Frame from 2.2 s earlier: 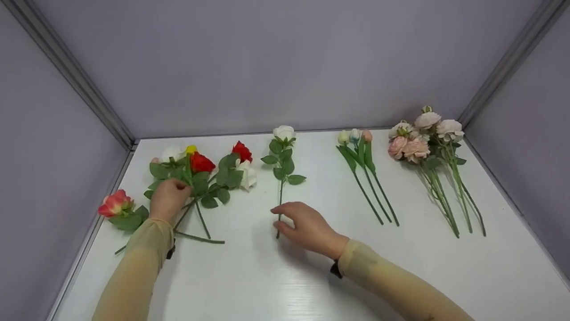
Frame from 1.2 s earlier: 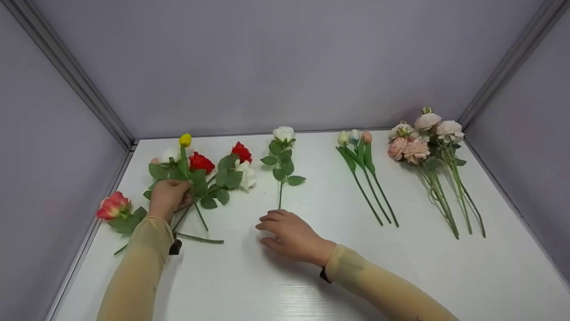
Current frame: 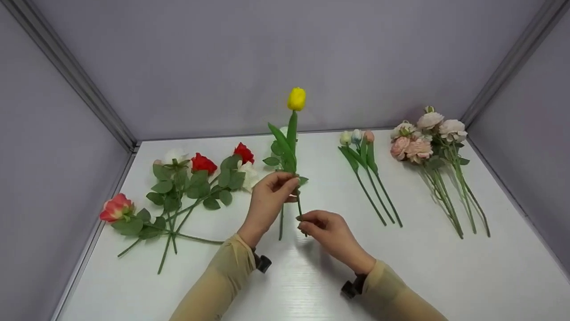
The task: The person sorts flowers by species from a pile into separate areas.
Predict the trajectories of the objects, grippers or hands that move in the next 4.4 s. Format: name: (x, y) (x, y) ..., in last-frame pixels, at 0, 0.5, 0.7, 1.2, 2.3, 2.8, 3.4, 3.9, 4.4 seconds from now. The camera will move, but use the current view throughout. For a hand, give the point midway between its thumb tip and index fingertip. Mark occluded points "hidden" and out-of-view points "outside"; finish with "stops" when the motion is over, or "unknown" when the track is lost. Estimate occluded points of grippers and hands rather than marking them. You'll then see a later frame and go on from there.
yellow tulip: (293, 163) (292, 167) (291, 169) (296, 173) (338, 176) (348, 176) (350, 176) stops
left hand: (298, 177) (296, 177) (296, 178) (299, 182) (321, 212) unknown
right hand: (299, 220) (299, 226) (299, 227) (299, 228) (346, 198) (355, 192) (360, 189) (341, 186) (281, 217)

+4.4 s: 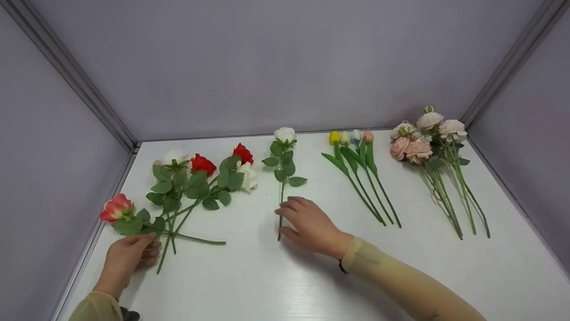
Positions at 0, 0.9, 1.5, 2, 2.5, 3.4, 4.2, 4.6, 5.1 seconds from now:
coral pink rose: (158, 230) (154, 224) (192, 200) (277, 174) (298, 174) (303, 179) (303, 179) (288, 175) (274, 181)
left hand: (162, 233) (159, 224) (196, 197) (276, 174) (296, 175) (306, 188) (306, 191) (291, 179) (278, 181)
right hand: (279, 218) (263, 234) (274, 225) (296, 218) (302, 225) (301, 228) (302, 229) (303, 218) (307, 221)

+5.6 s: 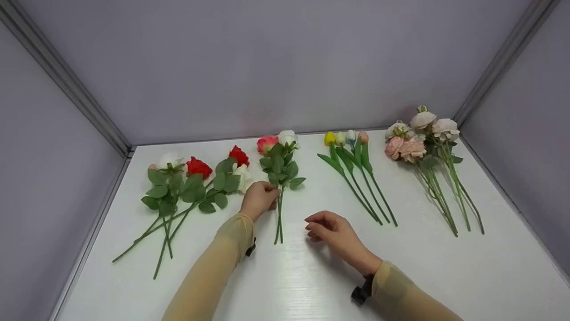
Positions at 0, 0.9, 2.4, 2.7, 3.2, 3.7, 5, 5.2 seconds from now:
cream open rose: (196, 203) (196, 203) (192, 203) (189, 198) (191, 167) (251, 171) (301, 179) (301, 179)
left hand: (280, 188) (213, 195) (190, 208) (185, 201) (195, 174) (255, 179) (305, 198) (305, 199)
right hand: (309, 222) (303, 203) (242, 240) (250, 235) (256, 231) (279, 220) (298, 237) (299, 238)

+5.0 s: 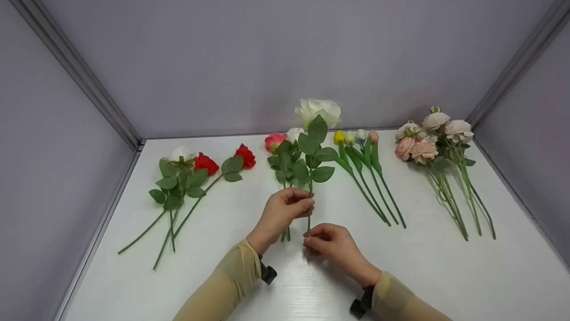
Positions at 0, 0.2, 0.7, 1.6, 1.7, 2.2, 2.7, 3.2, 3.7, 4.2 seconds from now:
cream open rose: (311, 177) (312, 178) (307, 179) (288, 178) stops
white rose: (180, 202) (180, 202) (180, 202) (180, 202) (180, 202) (180, 202) (180, 202) (180, 202) (178, 202) (194, 171)
left hand: (313, 197) (314, 198) (309, 196) (290, 185) (291, 186) (284, 186) (225, 184) (176, 206) (182, 207) (201, 180)
right hand: (305, 236) (306, 236) (306, 233) (320, 216) (323, 216) (330, 206) (301, 207) (244, 230) (243, 238) (277, 210)

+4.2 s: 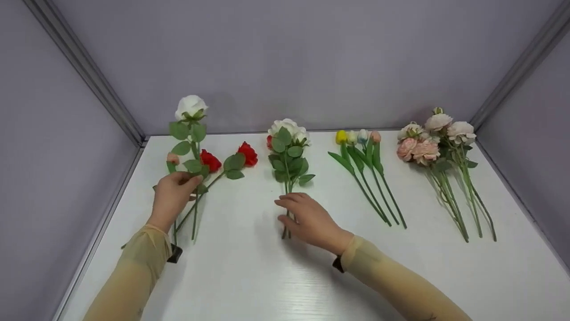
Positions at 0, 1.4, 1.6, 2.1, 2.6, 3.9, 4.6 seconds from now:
white rose: (197, 168) (323, 170) (313, 167) (320, 165) (316, 165) (301, 178) (302, 177)
left hand: (203, 177) (305, 231) (303, 226) (306, 227) (295, 218) (282, 216) (230, 201)
right hand: (278, 207) (328, 152) (323, 169) (312, 183) (313, 184) (321, 191) (301, 194)

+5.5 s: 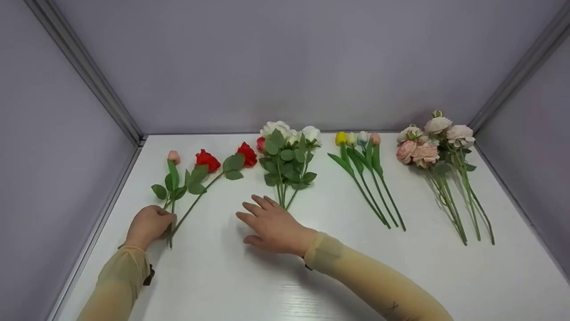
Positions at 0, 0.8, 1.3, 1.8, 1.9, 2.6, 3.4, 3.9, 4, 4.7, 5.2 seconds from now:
peach pink tulip: (174, 199) (253, 163) (318, 171) (327, 173) (325, 174) (323, 174) (348, 166) (383, 176) (382, 177) (382, 180) (379, 168)
left hand: (175, 216) (250, 196) (310, 207) (317, 231) (316, 233) (317, 233) (332, 245) (348, 262) (347, 263) (330, 251) (213, 200)
right hand: (243, 225) (292, 182) (312, 179) (322, 176) (321, 179) (318, 186) (346, 174) (381, 178) (382, 179) (382, 178) (348, 172)

